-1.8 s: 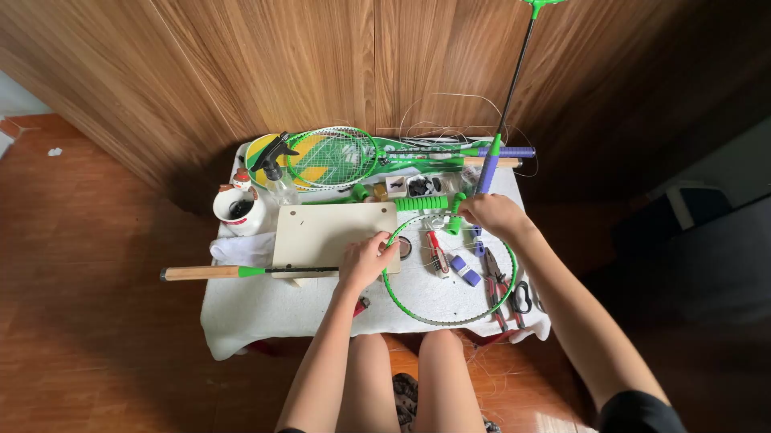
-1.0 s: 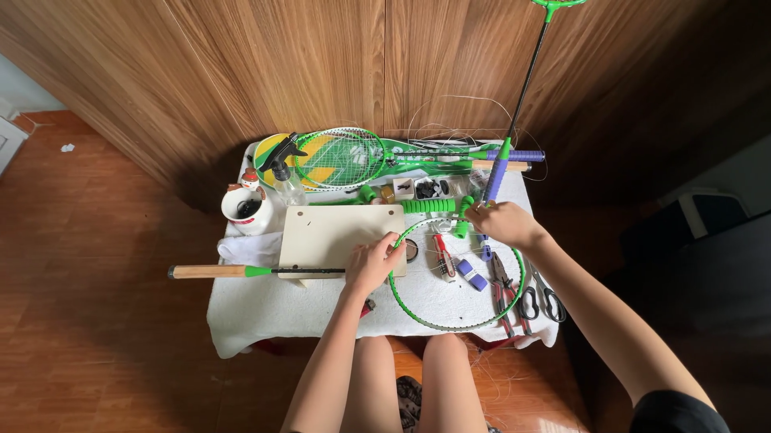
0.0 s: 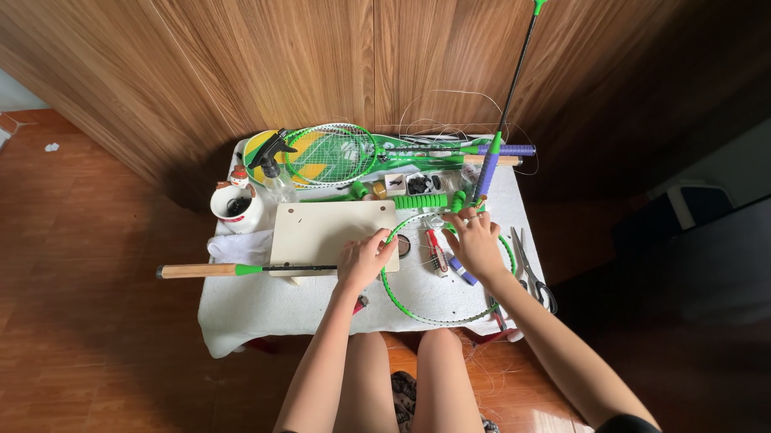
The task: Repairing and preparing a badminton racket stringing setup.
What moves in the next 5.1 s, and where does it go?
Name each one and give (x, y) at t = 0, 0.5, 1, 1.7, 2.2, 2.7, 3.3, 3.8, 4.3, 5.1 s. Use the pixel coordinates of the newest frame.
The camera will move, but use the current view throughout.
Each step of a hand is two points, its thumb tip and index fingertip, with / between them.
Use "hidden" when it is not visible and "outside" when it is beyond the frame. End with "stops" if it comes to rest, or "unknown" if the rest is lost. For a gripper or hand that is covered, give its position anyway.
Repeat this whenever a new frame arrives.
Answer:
thin white racket string: (448, 243) (454, 247) (486, 249) (489, 242) (444, 287) (468, 245) (340, 252) (527, 195) (515, 216) (534, 223)
left hand: (395, 241)/(388, 236) (395, 243)/(388, 239) (395, 243)/(387, 239) (396, 243)/(387, 242) (395, 243)/(385, 240) (393, 243)/(384, 244) (390, 247)/(383, 254) (394, 247)/(386, 265) stops
right hand: (444, 233)/(448, 218) (452, 245)/(451, 226) (502, 253)/(496, 244) (496, 243)/(504, 233) (446, 334)/(437, 297) (475, 244)/(473, 243) (312, 278)/(308, 277) (497, 197)/(501, 167) (510, 228)/(495, 210) (555, 221)/(551, 220)

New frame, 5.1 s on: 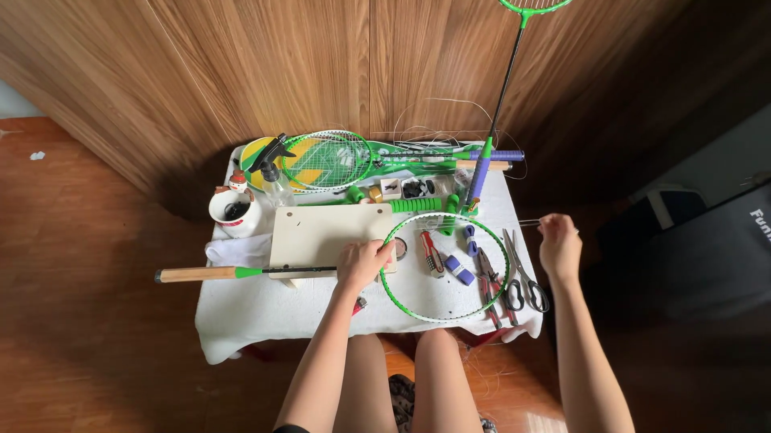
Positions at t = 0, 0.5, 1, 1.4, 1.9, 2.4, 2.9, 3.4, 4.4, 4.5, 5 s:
thin white racket string: (528, 223) (517, 214) (549, 197) (565, 260) (562, 326) hidden hidden hidden (562, 323) (534, 302) (423, 217)
left hand: (393, 243)/(385, 261) (393, 244)/(380, 259) (392, 244)/(383, 260) (391, 244)/(383, 262) (391, 244)/(383, 262) (392, 245)/(384, 262) (392, 245)/(382, 261) (391, 245)/(382, 261) (390, 225)/(387, 223) (393, 222)/(393, 220) (403, 221)/(401, 220)
right hand: (547, 221)/(543, 220) (410, 239)/(415, 227) (585, 213)/(581, 215) (569, 228)/(563, 224) (482, 218)/(479, 220) (477, 217)/(478, 205) (483, 215)/(480, 217) (496, 202)/(487, 208) (638, 202)/(643, 208) (554, 208)/(551, 208) (439, 232)/(440, 222)

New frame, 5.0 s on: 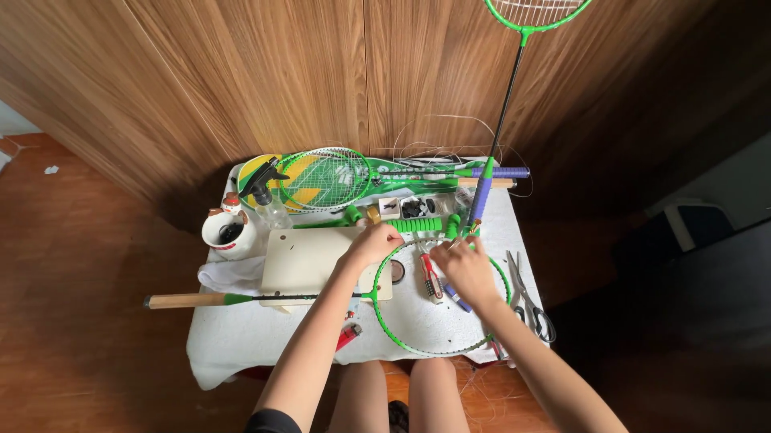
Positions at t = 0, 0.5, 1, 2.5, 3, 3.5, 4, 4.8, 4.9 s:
left hand: (401, 244)/(400, 243) (395, 233)/(390, 218) (375, 219)/(379, 225) (382, 282)/(375, 282) stops
right hand: (438, 258)/(439, 247) (396, 312)/(403, 295) (395, 356)/(399, 340) (412, 169)/(408, 174) (399, 249)/(405, 238) (469, 81)/(469, 79) (458, 173)/(451, 165) (486, 316)/(469, 317) (491, 323)/(475, 323)

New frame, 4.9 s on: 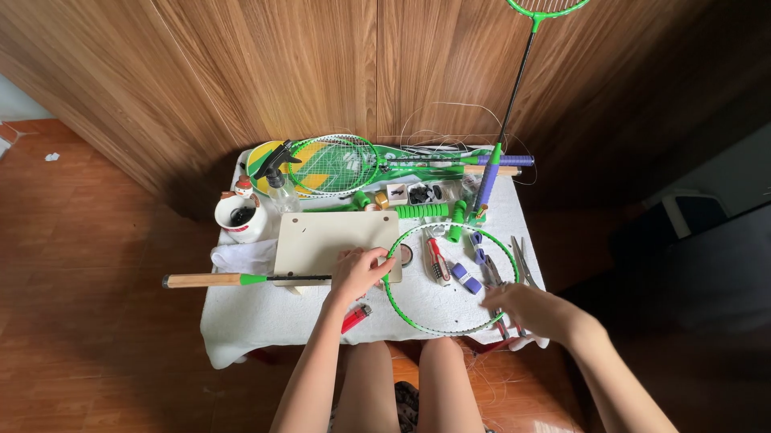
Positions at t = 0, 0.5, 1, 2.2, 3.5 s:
left hand: (394, 260)/(387, 260) (393, 261)/(386, 258) (368, 228)/(359, 204) (461, 218)/(458, 219) (464, 222)/(458, 220)
right hand: (500, 301)/(483, 302) (465, 245)/(463, 253) (458, 242)/(451, 245) (465, 232)/(461, 234) (467, 232)/(463, 233)

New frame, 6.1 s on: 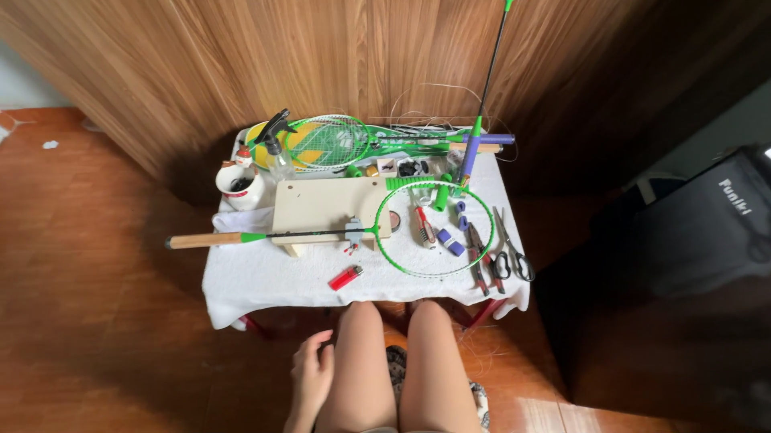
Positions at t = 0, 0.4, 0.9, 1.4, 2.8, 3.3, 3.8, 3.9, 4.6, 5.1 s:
white cloth: (242, 221) (242, 221) (244, 231) (222, 208) hidden (447, 242) (436, 245) (439, 245) (432, 250) (435, 252)
clear spray bottle with black trigger: (277, 153) (277, 153) (277, 153) (277, 153) (263, 110) (356, 314) (350, 377) (352, 372) (347, 362) (349, 363)
left hand: (329, 348)/(326, 333) (341, 336)/(339, 322) (216, 213)/(207, 212) (197, 187)/(188, 186) (268, 97)/(249, 89) (362, 252)/(383, 243) (409, 313)/(391, 324) (407, 311)/(389, 322) (396, 299)/(383, 303) (399, 305)/(384, 311)
right hand: (666, 407)/(658, 401) (497, 315)/(497, 309) unknown

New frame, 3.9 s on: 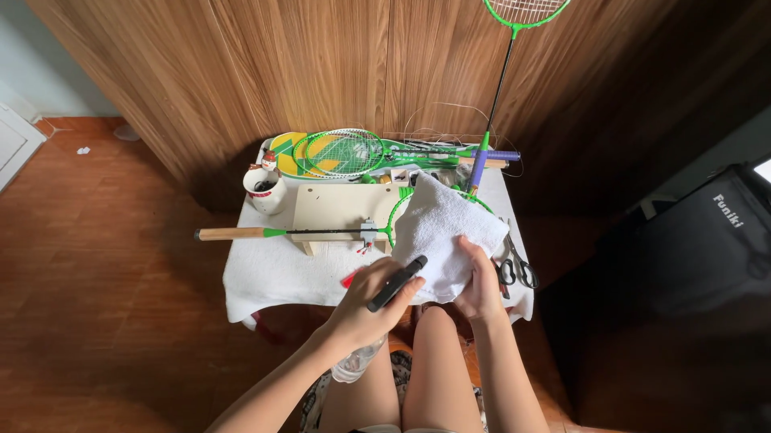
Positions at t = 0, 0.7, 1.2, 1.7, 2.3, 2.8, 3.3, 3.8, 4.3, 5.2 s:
white cloth: (447, 236) (441, 240) (443, 242) (455, 256) (497, 261) (383, 225) (415, 264) (401, 205) (438, 198) (556, 220)
clear spray bottle with black trigger: (370, 330) (366, 318) (366, 325) (328, 261) (263, 186) stops
left hand: (419, 282)/(402, 294) (410, 270)/(397, 276) (411, 280)/(397, 287) (330, 212)/(337, 224) (257, 161)/(250, 152) (275, 205)/(231, 195) (376, 232)/(370, 214) (368, 233)/(369, 220) stops
right hand: (464, 240)/(447, 234) (458, 244)/(439, 240) (459, 245)/(441, 241) (475, 256)/(462, 253) (517, 264)/(509, 263) (388, 248)/(390, 225) (406, 281)/(403, 254) (391, 227)/(395, 202) (424, 204)/(429, 197) (564, 203)/(563, 197)

